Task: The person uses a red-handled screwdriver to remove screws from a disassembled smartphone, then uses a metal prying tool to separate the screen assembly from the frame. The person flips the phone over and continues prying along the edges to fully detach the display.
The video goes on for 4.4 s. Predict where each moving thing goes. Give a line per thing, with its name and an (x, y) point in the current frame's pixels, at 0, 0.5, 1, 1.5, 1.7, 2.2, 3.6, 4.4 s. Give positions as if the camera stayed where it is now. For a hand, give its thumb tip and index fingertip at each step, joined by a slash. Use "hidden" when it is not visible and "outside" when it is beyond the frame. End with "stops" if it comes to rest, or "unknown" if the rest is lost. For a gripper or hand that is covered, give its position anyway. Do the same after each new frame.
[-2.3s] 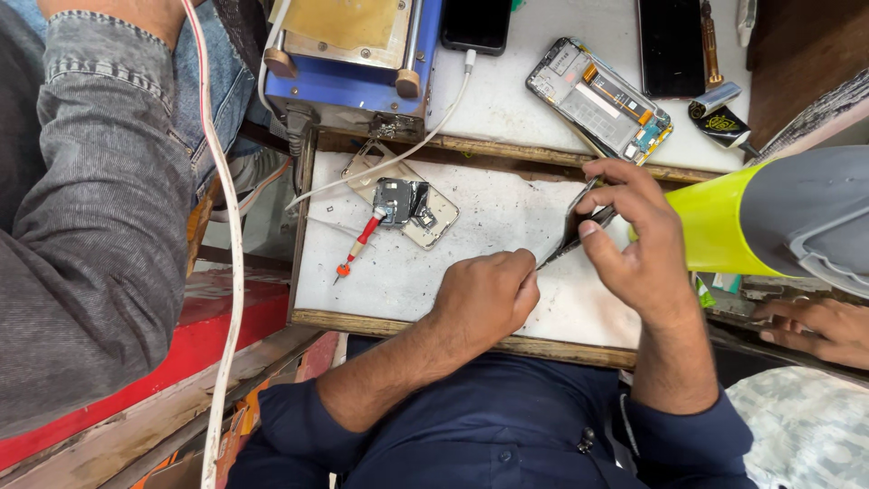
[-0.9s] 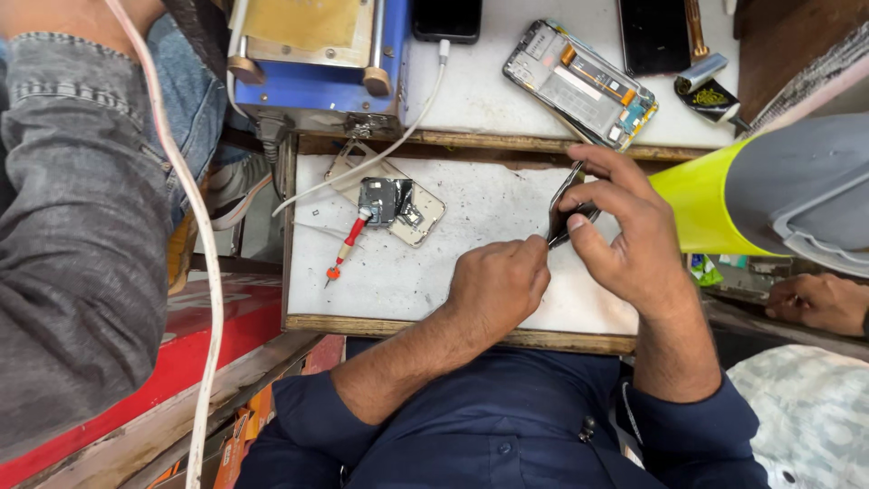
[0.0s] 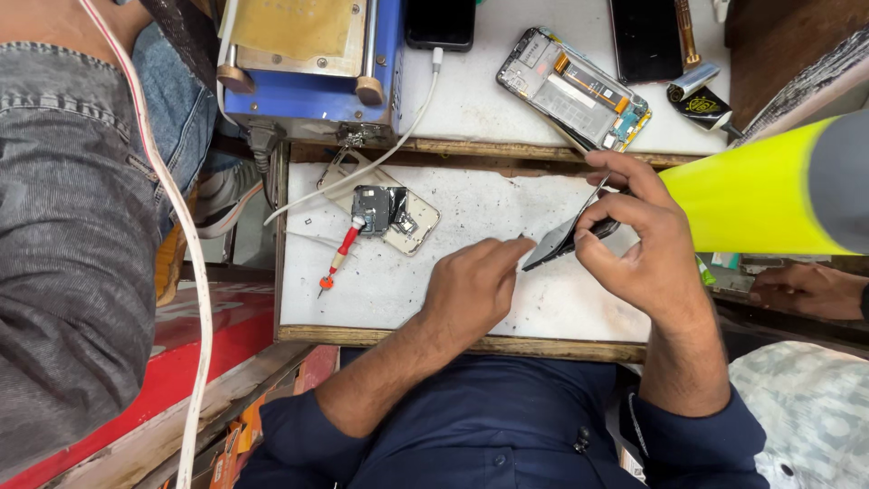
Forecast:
smartphone frame with battery: (577, 239) (592, 230) (590, 226) (588, 232) (586, 227) (590, 223) (594, 231) (585, 221)
copper-backed phone display panel: (561, 232) (581, 213) (577, 206) (564, 225) (565, 219) (567, 212) (566, 230) (564, 206)
flat metal prying tool: (521, 239) (556, 213) (558, 210) (520, 221) hidden hidden (519, 228) hidden
left hand: (512, 265)/(533, 238) (567, 249)/(569, 226) (558, 245)/(566, 224) (510, 245)/(532, 221) (524, 263)/(525, 242) (527, 274)/(528, 270) (529, 266)/(527, 240) (555, 256)/(550, 233)
right hand: (581, 235)/(585, 225) (592, 229)/(593, 220) (587, 231)/(585, 211) (591, 237)/(587, 207) (590, 234)/(584, 204) (587, 229)/(580, 200) (585, 243)/(597, 221) (575, 246)/(570, 213)

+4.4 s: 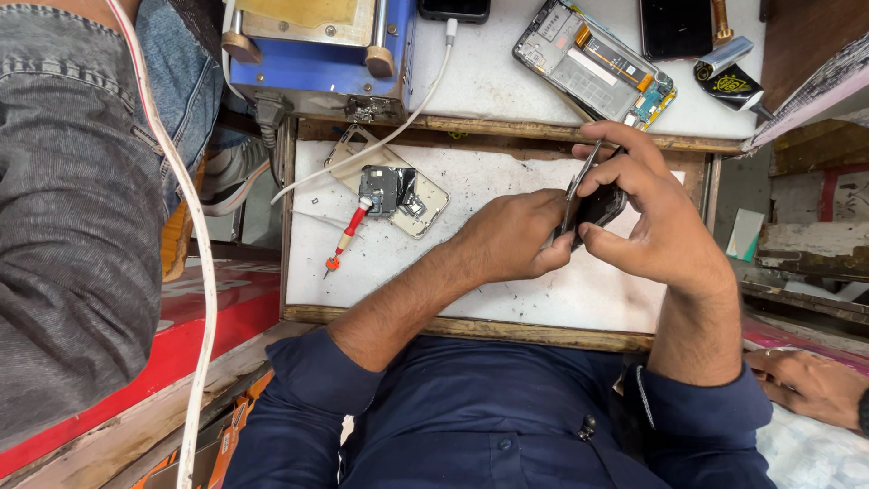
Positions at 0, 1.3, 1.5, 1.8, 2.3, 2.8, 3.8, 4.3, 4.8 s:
smartphone frame with battery: (599, 206) (604, 208) (606, 208) (602, 223) (595, 218) (638, 210) (578, 211) (584, 216) (605, 215)
copper-backed phone display panel: (577, 190) (579, 187) (574, 184) (549, 184) (540, 186) (589, 231) (527, 222) (531, 218) (561, 235)
flat metal prying tool: hidden (553, 198) (543, 198) (518, 205) (477, 216) (437, 228) hidden hidden (410, 253)
left hand: (566, 242)/(562, 218) (554, 239)/(559, 213) (541, 229)/(545, 216) (511, 219)/(505, 233) (504, 219)/(514, 219) (422, 250)/(436, 233) (501, 245)/(509, 230) (505, 240)/(507, 227) (417, 256)/(408, 247)
right hand: (587, 232)/(584, 198) (602, 219)/(619, 151) (616, 218)/(648, 127) (634, 215)/(649, 105) (643, 182)/(623, 129) (621, 196)/(631, 157) (573, 227)/(557, 182) (584, 223)/(574, 177) (585, 212)/(601, 183)

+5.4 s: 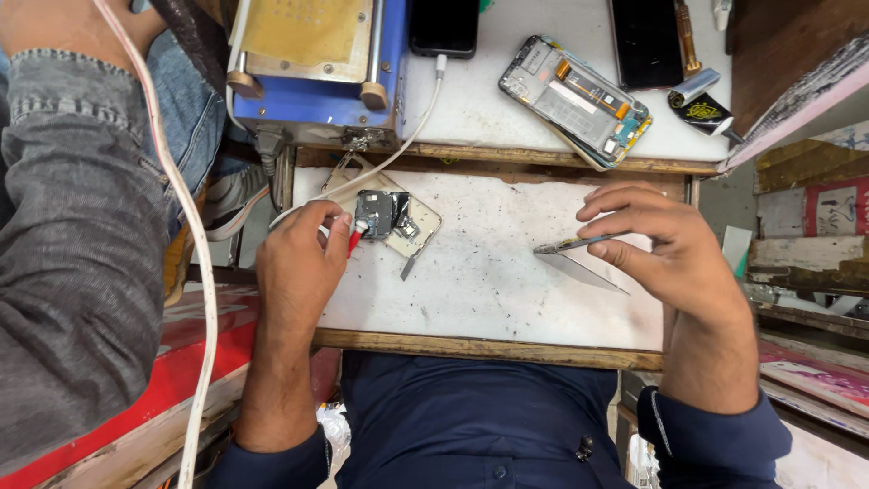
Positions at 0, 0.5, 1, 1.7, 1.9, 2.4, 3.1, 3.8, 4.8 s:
smartphone frame with battery: (577, 243) (572, 240) (589, 234) (590, 216) (587, 211) (574, 220) (483, 233) (454, 233) (530, 205)
copper-backed phone display panel: (581, 270) (580, 268) (591, 253) (579, 248) (579, 255) (572, 254) (475, 239) (417, 228) (468, 199)
left hand: (347, 217)/(336, 212) (312, 253)/(311, 229) (312, 254)/(305, 231) (543, 247)/(581, 223) (549, 245)/(575, 215) (537, 255)/(567, 230) (503, 261)/(448, 193) (412, 203)/(479, 191) (462, 232)/(477, 210)
right hand: (590, 254)/(586, 234) (632, 246)/(611, 236) (598, 267)/(587, 249) (590, 251)/(583, 242) (590, 263)/(578, 248) (586, 274)/(586, 255) (514, 291)/(506, 241) (516, 294)/(507, 271) (553, 268)/(522, 210)

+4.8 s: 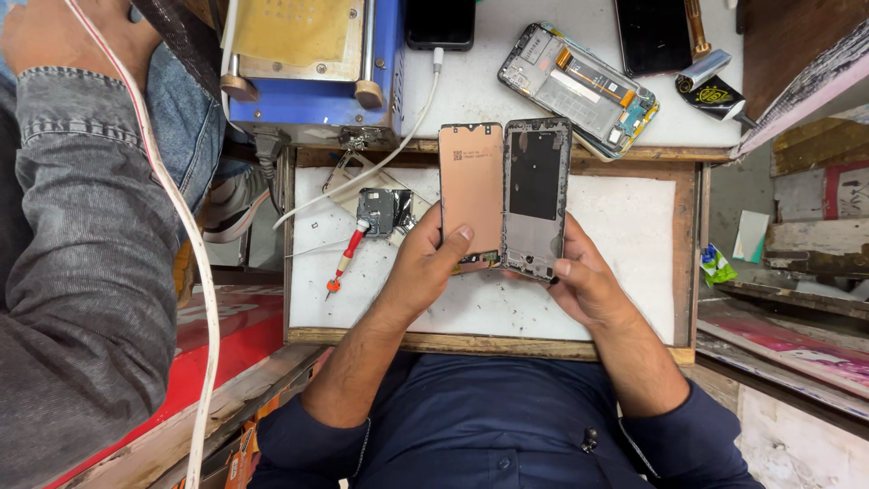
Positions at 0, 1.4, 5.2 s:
smartphone frame with battery: (535, 198) (552, 228) (540, 249)
copper-backed phone display panel: (471, 194) (491, 215) hidden
left hand: (466, 228)/(481, 204) (477, 231)/(495, 218) outside
right hand: (559, 263)/(527, 203) (553, 246)/(531, 233) (589, 215)/(520, 205)

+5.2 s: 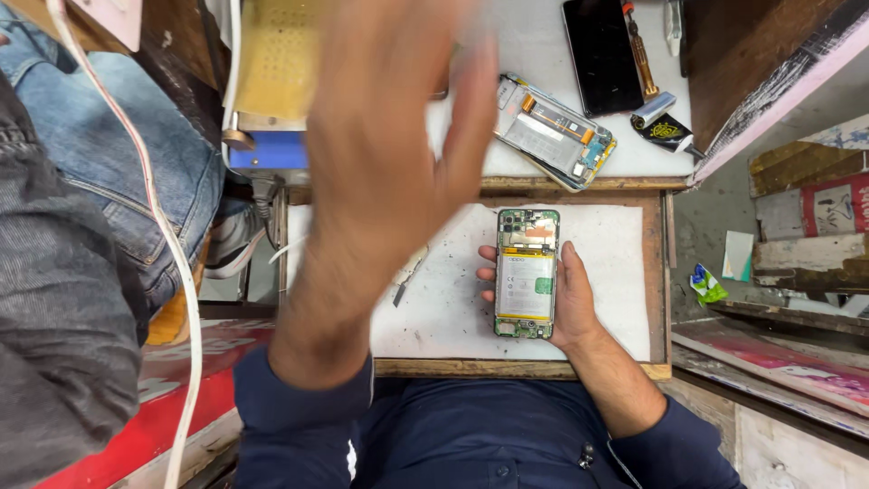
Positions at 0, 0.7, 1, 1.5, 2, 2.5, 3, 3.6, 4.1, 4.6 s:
smartphone frame with battery: (525, 273) (520, 270) (509, 261) (476, 251) (478, 263) (483, 266) (492, 270) stops
left hand: (477, 65)/outside (481, 311)/(480, 278) (487, 317)/(462, 264) (418, 258)/(482, 250) (416, 265)/(487, 263) (421, 268)/(490, 266) (431, 274)/(497, 270) (433, 273)/(493, 264) (453, 272)/(478, 258) (469, 237)/(463, 234)
right hand: (569, 239)/(504, 233) (560, 247)/(505, 230) (537, 258)/(504, 235) (547, 257)/(529, 254) (546, 266)/(526, 264) (546, 266)/(523, 261) (544, 264)/(548, 225) (528, 246)/(529, 211) (512, 260)/(505, 239) (502, 268)/(499, 247)

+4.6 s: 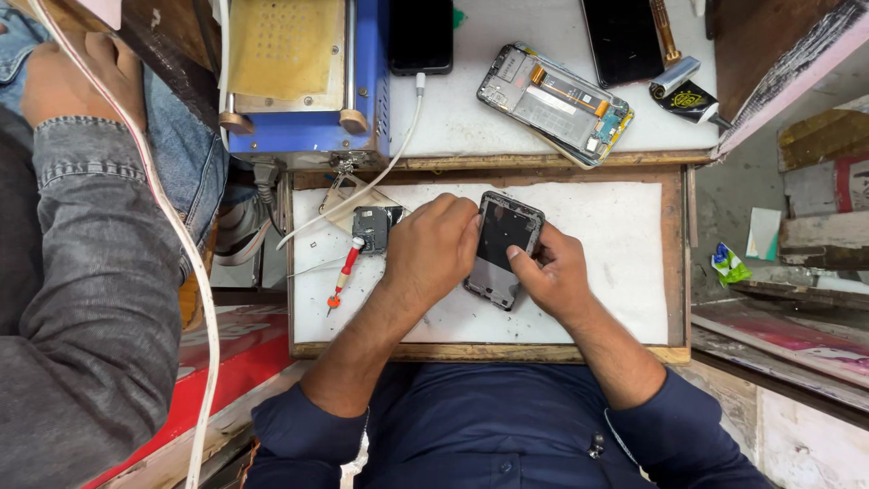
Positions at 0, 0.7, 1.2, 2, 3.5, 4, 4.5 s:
smartphone frame with battery: (502, 250) (509, 245) (526, 239) (532, 259) (527, 248) (525, 234) (522, 234)
left hand: (477, 220)/(471, 217) (474, 223)/(467, 226) (421, 244)/(420, 256) (500, 241)/(508, 245) (491, 237)/(497, 236) (494, 238)/(486, 228) (488, 238)/(483, 233)
right hand: (513, 251)/(509, 229) (521, 244)/(515, 224) (541, 231)/(536, 207) (547, 238)/(532, 216) (538, 236)/(532, 209) (536, 229)/(536, 202) (528, 230)/(528, 205)

